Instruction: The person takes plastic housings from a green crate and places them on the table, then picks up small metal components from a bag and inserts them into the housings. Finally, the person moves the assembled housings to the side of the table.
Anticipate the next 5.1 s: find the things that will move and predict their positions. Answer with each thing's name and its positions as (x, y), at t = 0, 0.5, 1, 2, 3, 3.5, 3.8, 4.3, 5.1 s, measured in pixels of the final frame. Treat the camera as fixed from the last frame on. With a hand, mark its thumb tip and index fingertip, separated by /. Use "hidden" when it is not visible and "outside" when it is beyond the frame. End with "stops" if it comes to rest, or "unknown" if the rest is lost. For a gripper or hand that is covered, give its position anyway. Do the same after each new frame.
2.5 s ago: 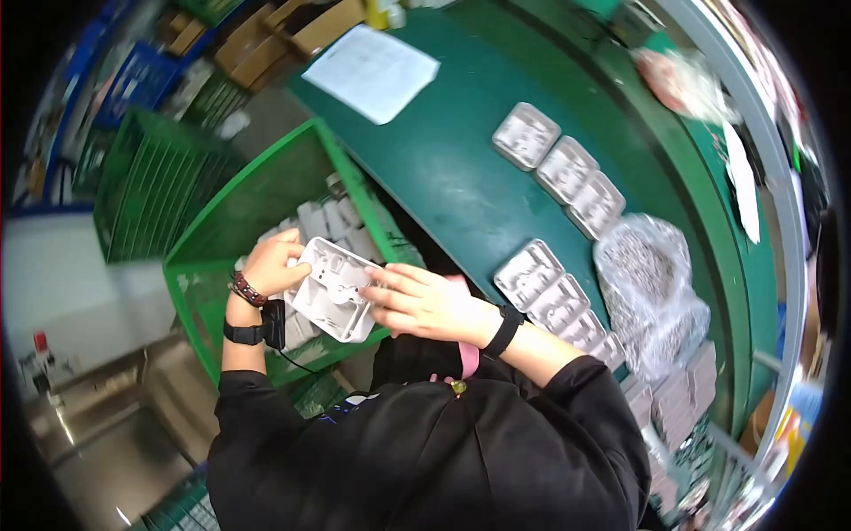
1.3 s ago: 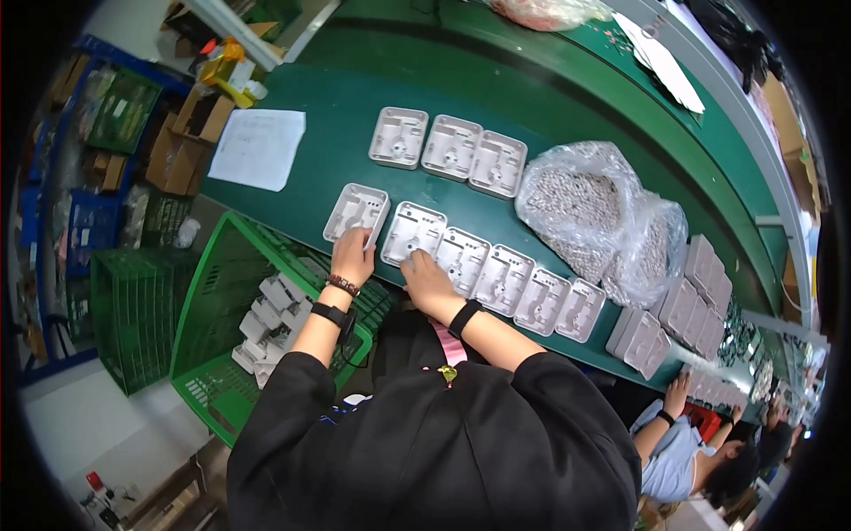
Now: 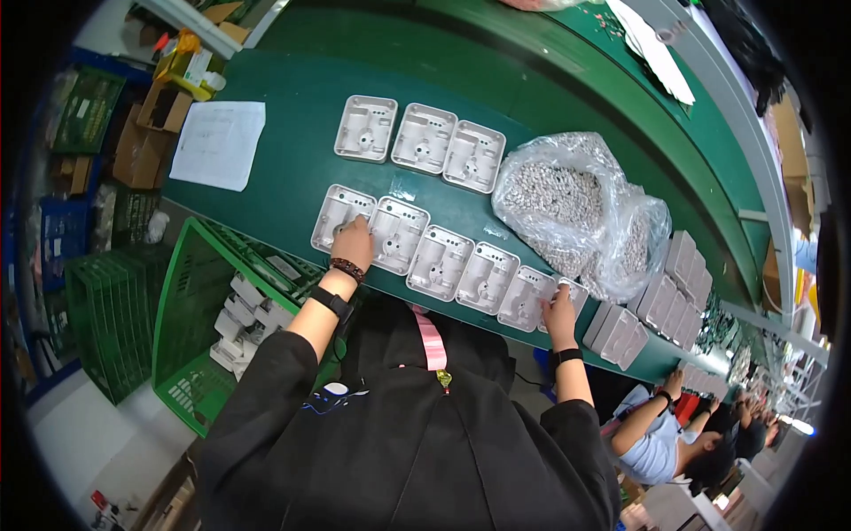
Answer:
gray plastic housing: hidden hidden (296, 376) (296, 373) (438, 317) (289, 198) (297, 196) (300, 210) (295, 212)
gray plastic housing: hidden hidden hidden hidden (555, 285) (541, 290) (497, 290) (474, 258) (300, 126)
left hand: (370, 236)/(360, 226) (239, 315)/(236, 311) (293, 377)/(279, 381) (295, 371)/(279, 372) (410, 300)/(405, 261) (274, 163)/(274, 164) (281, 155)/(274, 156) (312, 190)/(298, 168) (293, 114)/(283, 109)
right hand: (540, 302)/(558, 286) (498, 276)/(506, 260) (343, 357)/(342, 354) (340, 359)/(341, 357) (569, 296)/(565, 275) (557, 303)/(555, 288) (519, 297)/(519, 286) (496, 269)/(501, 262) (492, 259)/(494, 249)

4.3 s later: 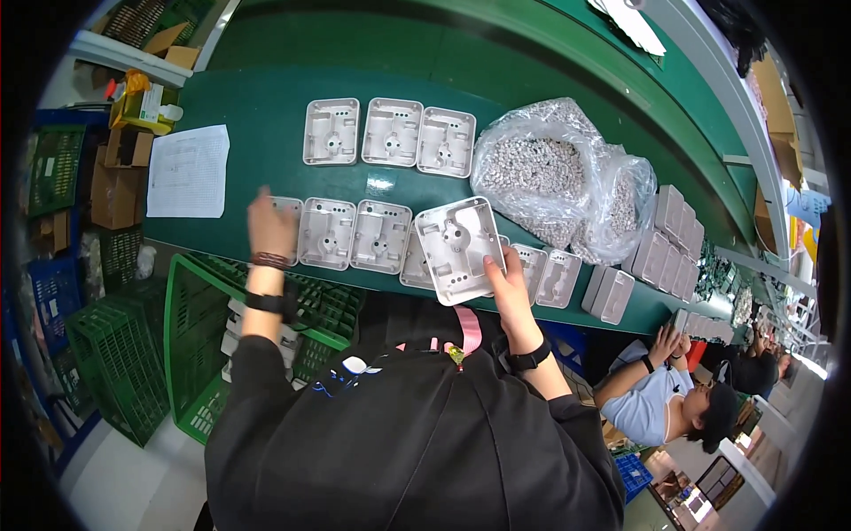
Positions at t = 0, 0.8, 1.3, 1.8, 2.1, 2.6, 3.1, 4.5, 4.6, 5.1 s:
gray plastic housing: (460, 250) (264, 140) (293, 130) stops
handful of small metal components: hidden hidden hidden hidden (537, 149) hidden hidden (566, 320) (565, 318) (551, 300)
left hand: (288, 206)/(270, 187) (255, 131)/(243, 128) (320, 138)/(301, 122) (467, 292)/(474, 278) (490, 276)/(494, 260) (536, 250)/(559, 261) (561, 253)/(583, 265) (573, 308)/(562, 320) (569, 308)/(560, 319) (553, 289)/(548, 301)
right hand: (484, 258)/(489, 247) (479, 247)/(479, 236) (526, 186)/(532, 180) (513, 153)/(522, 145) (532, 144)/(535, 154) (553, 286)/(560, 275) (579, 296)/(588, 284) (586, 281)/(601, 271) (589, 284)/(605, 275) (608, 299)/(622, 290)

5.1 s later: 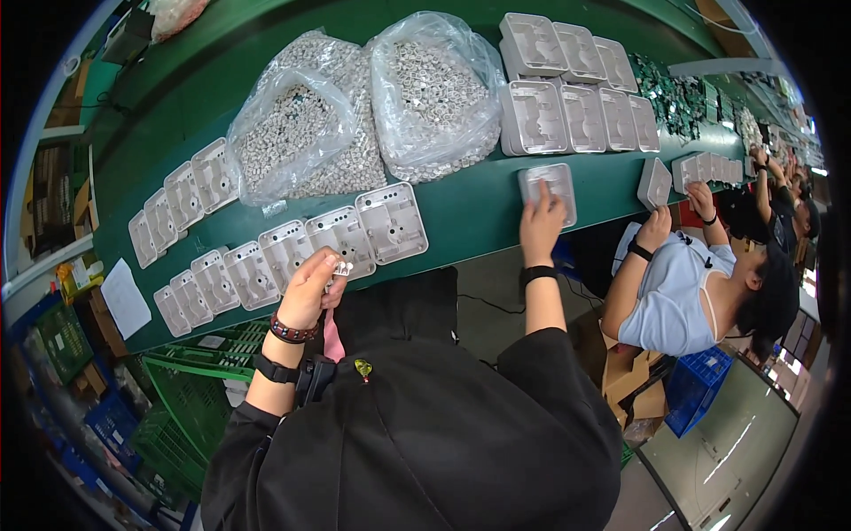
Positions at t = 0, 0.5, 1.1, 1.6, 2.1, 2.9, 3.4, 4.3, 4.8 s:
stack of gray plastic housings: (548, 195) (570, 188) stops
handful of small metal components: (340, 268) (385, 258) (375, 278) (378, 280) (351, 268) (340, 275) (341, 286) (316, 286) (319, 292)
left hand: (330, 255)/(339, 270) (384, 248)/(384, 262) (391, 268)/(395, 273) (393, 274)/(388, 271) (362, 259)/(355, 255) (355, 266)/(352, 269) (339, 260)/(346, 271) (313, 262)/(320, 283) (275, 267)/(287, 282)
right hand: (528, 201)/(540, 181) (400, 265)/(398, 230) (401, 251)/(405, 247) (401, 266)/(397, 258) (403, 197)/(400, 192) (367, 270)/(356, 253) (355, 271)/(350, 258) (357, 232)/(350, 229) (353, 216)/(352, 213)

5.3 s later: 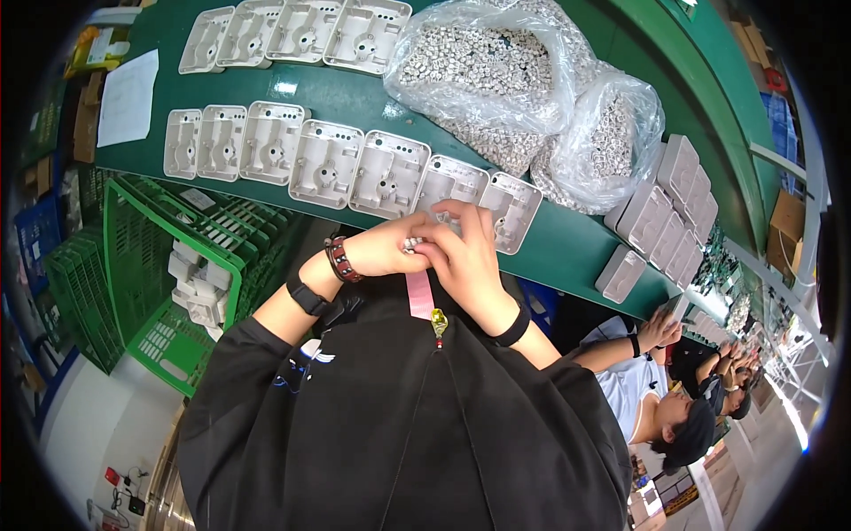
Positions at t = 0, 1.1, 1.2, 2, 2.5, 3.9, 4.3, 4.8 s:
handful of small metal components: (411, 244) (339, 185) (334, 184) (317, 186) (319, 192) (331, 179) (327, 178) (310, 178)
left hand: (434, 262)/(436, 243) (360, 191)/(364, 186) (353, 184)/(359, 179) (334, 182)/(337, 176) (327, 176)/(330, 191) (341, 182)/(332, 173) (336, 183)/(327, 176) (330, 181)/(328, 172)
right hand: (431, 243)/(429, 229) (410, 176)/(411, 170) (415, 169)/(416, 164) (417, 156)/(419, 149) (360, 189)/(362, 173) (417, 155)/(420, 151) (422, 157)/(423, 155) (411, 162)/(411, 147)

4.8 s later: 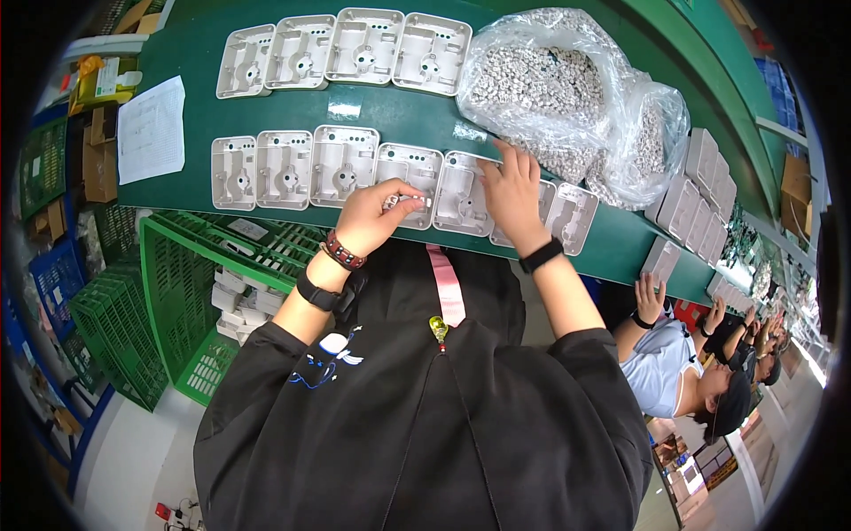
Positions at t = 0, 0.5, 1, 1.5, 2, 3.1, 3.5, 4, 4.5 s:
handful of small metal components: (395, 202) (382, 210) (353, 187) (324, 170) (332, 170) (323, 200) (310, 203) (309, 200) (286, 186)
left hand: (416, 204)/(412, 195) (406, 212)/(400, 202) (364, 190)/(364, 183) (331, 172)/(335, 163) (333, 176)/(335, 160) (343, 197)/(341, 194) (339, 206)/(325, 198) (326, 196)/(319, 192) (287, 192)/(283, 171)
right hand: (486, 179)/(485, 165) (415, 211)/(412, 202) (435, 163)/(437, 160) (428, 163)/(430, 161) (435, 167)/(434, 157) (347, 197)/(339, 180) (342, 198)/(342, 188) (356, 171)/(358, 163) (372, 140)/(375, 135)

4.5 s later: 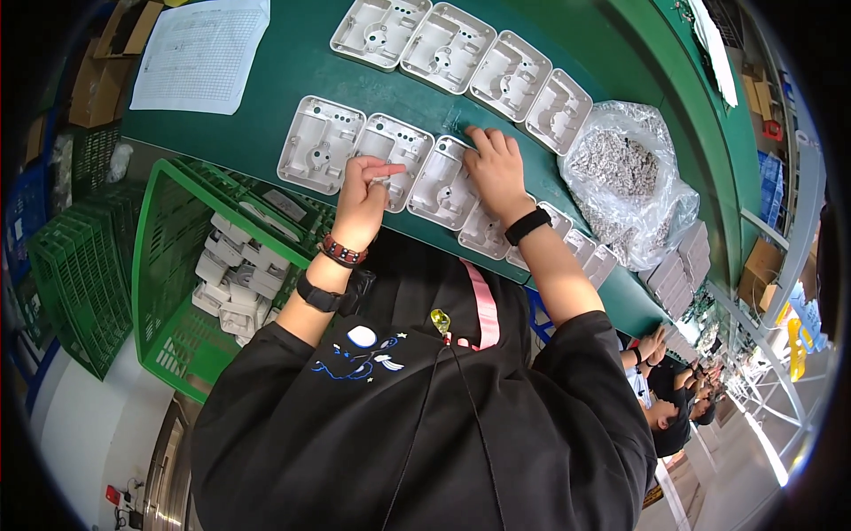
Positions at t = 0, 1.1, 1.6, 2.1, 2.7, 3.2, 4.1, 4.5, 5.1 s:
handful of small metal components: (379, 181) (418, 202) (354, 187) (315, 176) (380, 203) hidden hidden (417, 202) (575, 189)
left hand: (377, 187)/(380, 163) (441, 210)/(441, 195) (372, 182)/(365, 161) (326, 175)/(321, 158) (361, 163)/(392, 155) (390, 175)/(388, 172) (286, 177)/(289, 170) (399, 150)/(424, 152) (580, 146)/(586, 159)
right hand: (471, 162)/(473, 158) (453, 222)/(456, 213) (426, 162)/(426, 157) (414, 139)/(417, 135) (394, 201)/(398, 186) (407, 178)/(410, 166) (352, 118)/(350, 113) (420, 219)/(419, 198) (576, 205)/(589, 193)

